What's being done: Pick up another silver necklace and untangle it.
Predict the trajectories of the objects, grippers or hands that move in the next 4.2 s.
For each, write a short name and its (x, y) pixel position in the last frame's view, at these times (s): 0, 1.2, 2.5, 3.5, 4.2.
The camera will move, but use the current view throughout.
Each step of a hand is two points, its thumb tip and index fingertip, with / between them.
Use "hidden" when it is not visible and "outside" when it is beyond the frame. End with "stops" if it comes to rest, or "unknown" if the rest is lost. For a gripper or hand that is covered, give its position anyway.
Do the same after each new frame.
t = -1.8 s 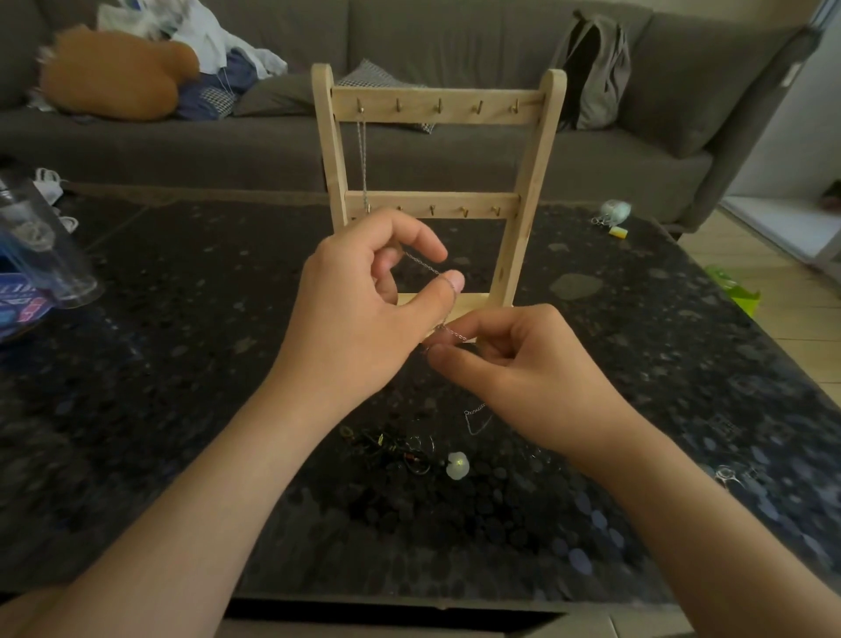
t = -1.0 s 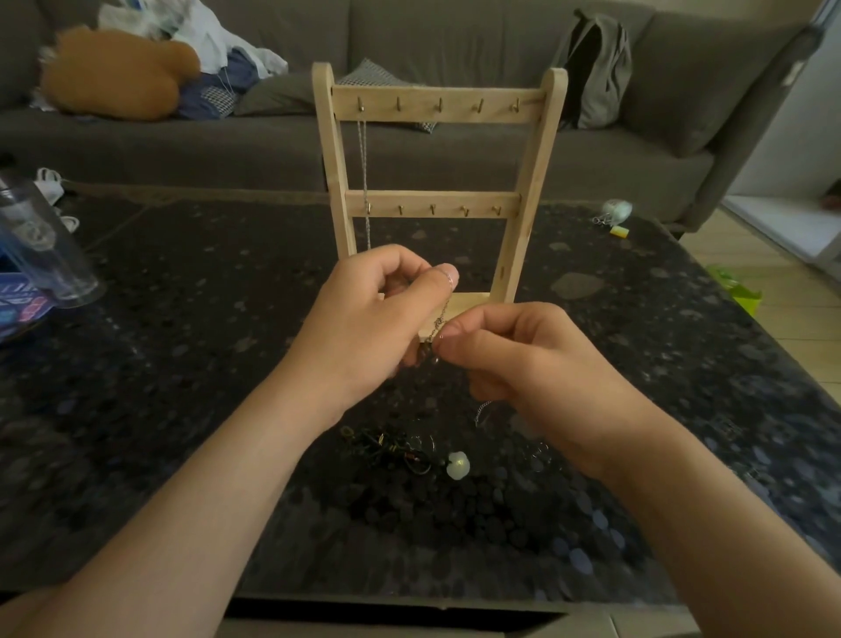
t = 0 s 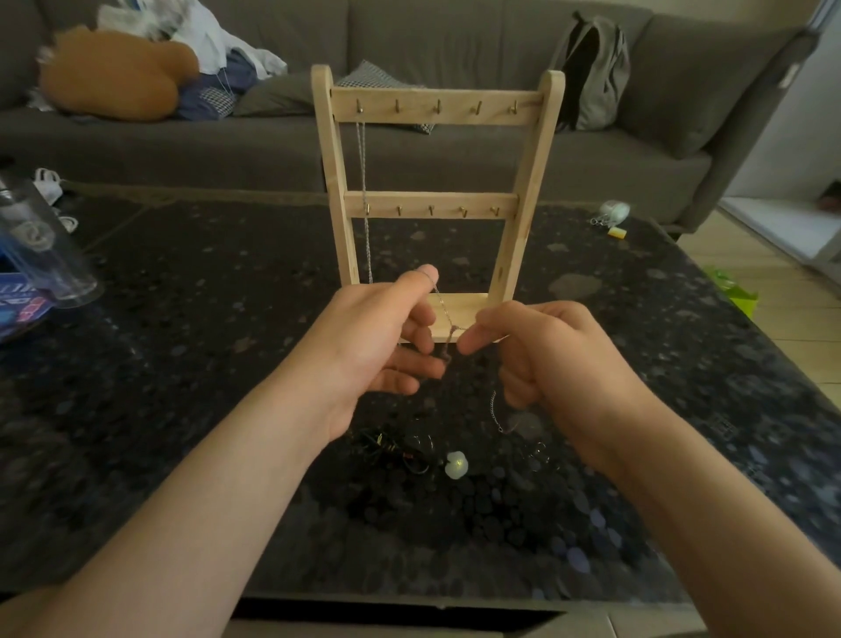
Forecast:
thin silver chain necklace: (449, 335) (452, 321) (453, 337) (459, 329) (465, 351)
left hand: (435, 267)/(440, 321) (411, 284)/(406, 346) (444, 333)/(438, 311) (442, 307)/(436, 297) (467, 325)/(462, 305)
right hand: (486, 323)/(467, 357) (490, 308)/(472, 327) (475, 326)/(468, 307) (474, 326)/(471, 316) (476, 323)/(502, 297)

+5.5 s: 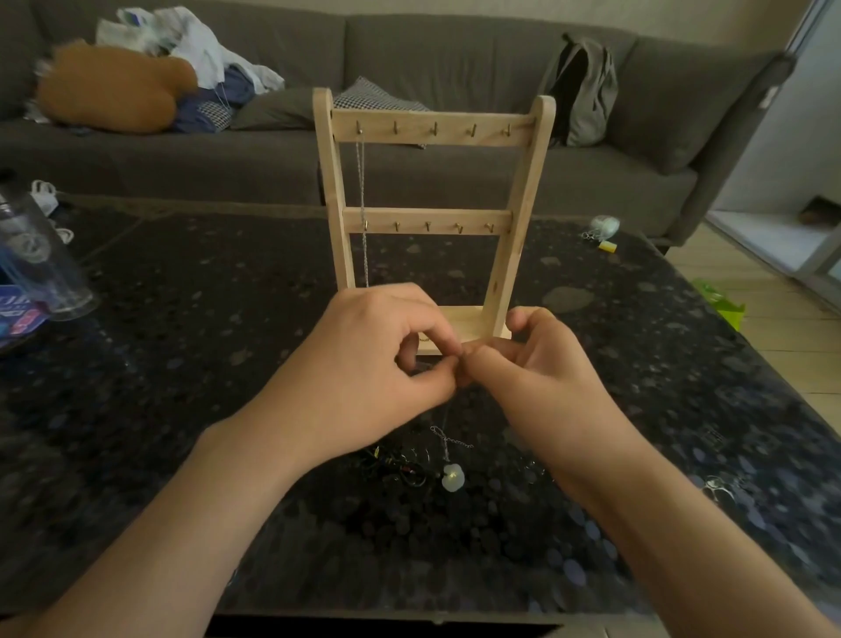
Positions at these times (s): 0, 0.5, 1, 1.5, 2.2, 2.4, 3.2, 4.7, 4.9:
thin silver chain necklace: (455, 388) (457, 398) (464, 356) (464, 358) (464, 369) (459, 366) (461, 387) (458, 390) (452, 398)
left hand: (462, 371)/(467, 359) (468, 366)/(462, 361) (456, 330)/(463, 336) (457, 332)/(467, 347) (450, 334)/(455, 349) (437, 326)/(443, 342) (465, 358)/(468, 358) (462, 356)/(471, 361) (453, 356)/(454, 388)
right hand: (465, 359)/(485, 324) (469, 358)/(481, 332) (479, 328)/(485, 309) (483, 341)/(523, 297) (480, 340)/(500, 314) (481, 331)/(498, 308) (473, 356)/(491, 320) (463, 356)/(479, 319) (457, 367)/(464, 340)

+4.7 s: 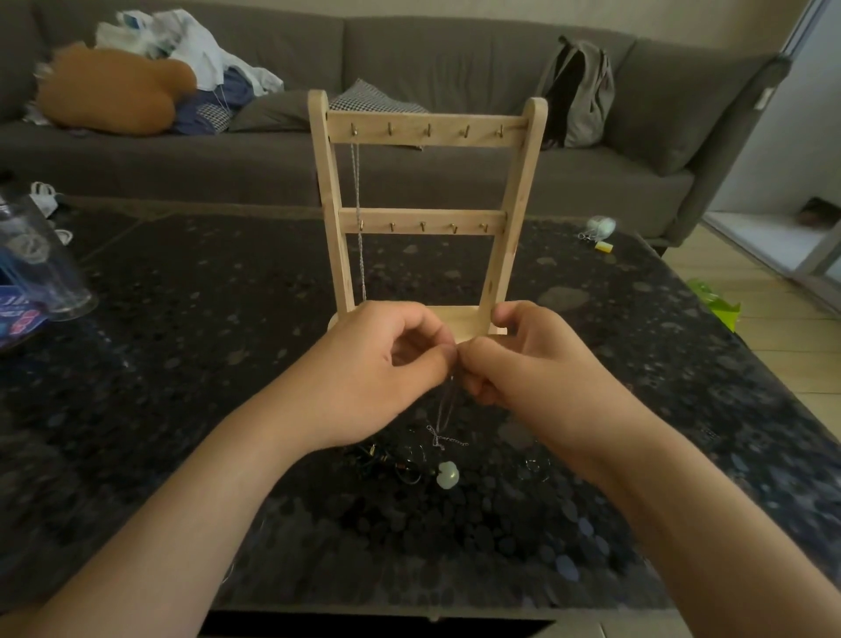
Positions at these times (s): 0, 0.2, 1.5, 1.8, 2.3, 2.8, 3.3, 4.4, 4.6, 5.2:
thin silver chain necklace: (451, 388) (445, 396) (441, 385) (447, 380) (447, 377) (450, 370) (444, 371) (436, 373) (439, 369) (437, 353)
left hand: (454, 354)/(463, 359) (446, 354)/(447, 385) (444, 354)/(453, 351) (428, 353)/(444, 355) (459, 342)/(460, 336) (457, 337)/(456, 340) (445, 330)/(443, 344) (424, 323)/(427, 363) (420, 320)/(429, 349) (416, 307)/(422, 302)
right hand: (457, 354)/(472, 318) (450, 365)/(457, 339) (454, 362)/(465, 339) (466, 346)/(458, 344) (452, 350)/(454, 331) (472, 343)/(464, 335) (472, 336)/(467, 321) (464, 339)/(447, 369) (470, 332)/(463, 372) (458, 315)/(438, 337)

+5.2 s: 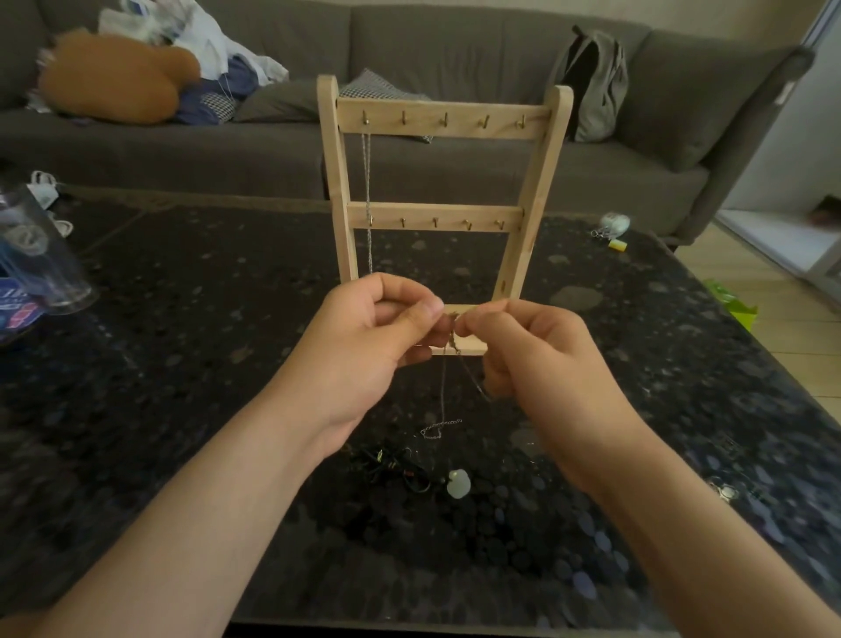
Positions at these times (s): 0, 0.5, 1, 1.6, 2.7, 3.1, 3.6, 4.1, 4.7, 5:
thin silver chain necklace: (451, 358) (459, 365) (455, 350) (458, 351) (467, 348) (453, 333) (464, 333) (454, 309) (463, 324) (446, 346)
left hand: (429, 309)/(435, 303) (463, 331)/(458, 332) (451, 316)/(446, 309) (449, 332)/(449, 316) (464, 329)/(469, 338) (420, 314)/(436, 311) (470, 328)/(482, 320) (428, 296)/(433, 290) (433, 301)/(437, 272) (450, 325)/(444, 283)
right hand: (474, 318)/(453, 341) (480, 317)/(474, 338) (483, 340)/(503, 351) (478, 325)/(517, 334) (478, 332)/(527, 329) (473, 334)/(526, 333) (469, 325)/(534, 328) (475, 315)/(492, 329) (485, 313)/(478, 323) (471, 323)/(464, 341)

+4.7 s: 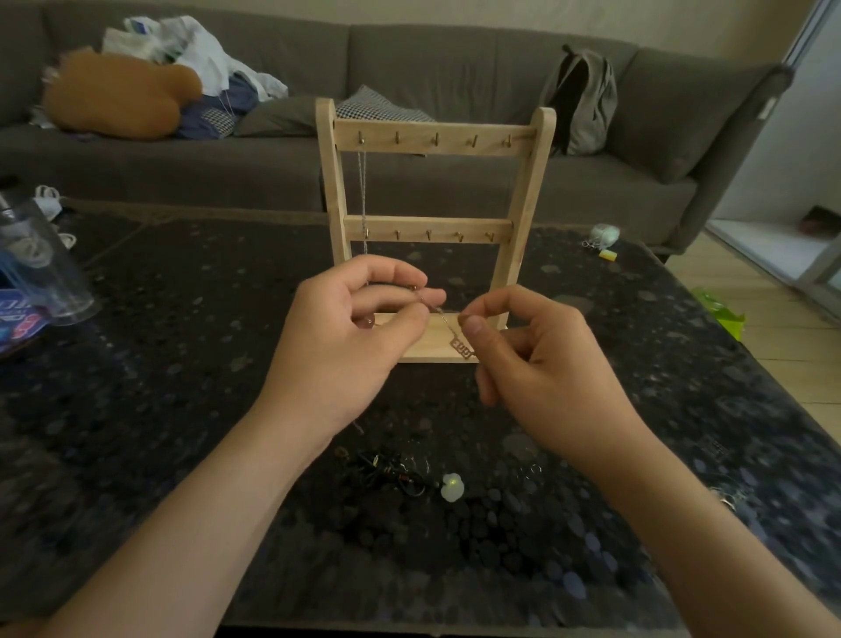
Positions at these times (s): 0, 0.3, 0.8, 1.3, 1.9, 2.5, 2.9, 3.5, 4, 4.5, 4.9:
thin silver chain necklace: (453, 332) (438, 353) (449, 350) (451, 349) (456, 362) (458, 361) (459, 358) (461, 361) (457, 370) (453, 378) (445, 361)
left hand: (425, 310)/(429, 283) (441, 332)/(435, 292) (443, 329)/(438, 293) (444, 334)/(442, 298) (449, 343)/(428, 339) (457, 346)/(458, 340) (452, 338)/(452, 330) (451, 337)/(454, 326) (453, 355)/(451, 348) (451, 367)/(446, 373) (441, 341)/(438, 351)
right hand: (475, 321)/(468, 330) (461, 330)/(455, 348) (464, 323)/(453, 341) (466, 330)/(460, 342) (471, 341)/(466, 355) (472, 332)/(459, 366) (472, 326)/(447, 353) (473, 323)/(456, 358) (463, 355)/(461, 381) (462, 351)/(455, 383) (455, 357)/(455, 341)

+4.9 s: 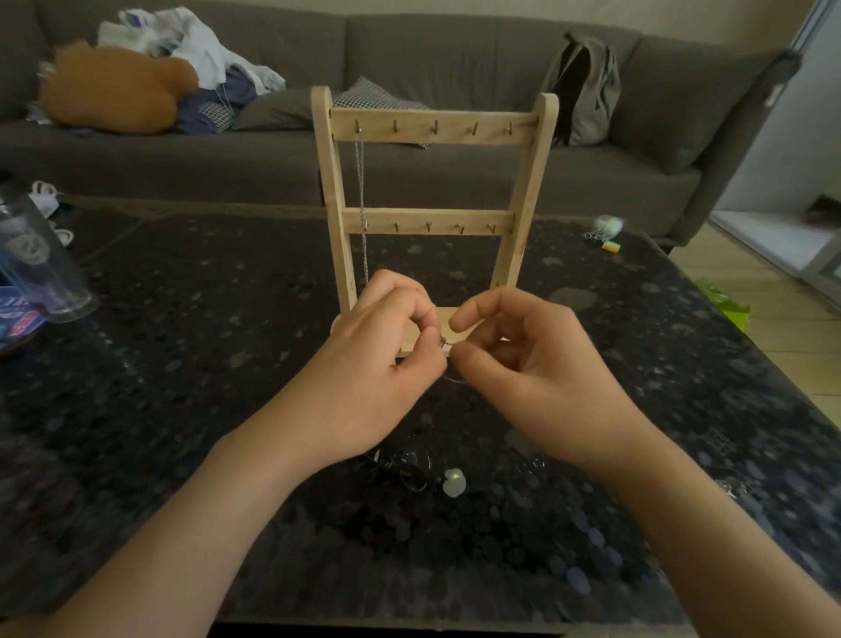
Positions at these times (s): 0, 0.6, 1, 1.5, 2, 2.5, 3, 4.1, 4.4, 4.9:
thin silver chain necklace: (445, 355) (446, 356) (444, 370) (437, 403) (443, 390) (443, 376) (442, 375) (452, 385) (439, 396) (430, 401)
left hand: (442, 335)/(438, 345) (441, 313)/(456, 346) (444, 319)/(460, 351) (444, 348)/(447, 387) (440, 343)/(451, 364) (435, 330)/(454, 349) (432, 334)/(432, 324) (441, 341)/(453, 329) (437, 348)/(457, 341) (433, 354)/(433, 334)
right hand: (456, 350)/(456, 334) (460, 341)/(465, 344) (464, 339)/(473, 323) (451, 362)/(481, 313) (456, 343)/(487, 305) (452, 324)/(476, 309) (455, 334)/(482, 316) (457, 336)/(474, 328) (453, 344)/(465, 329) (443, 360)/(464, 319)

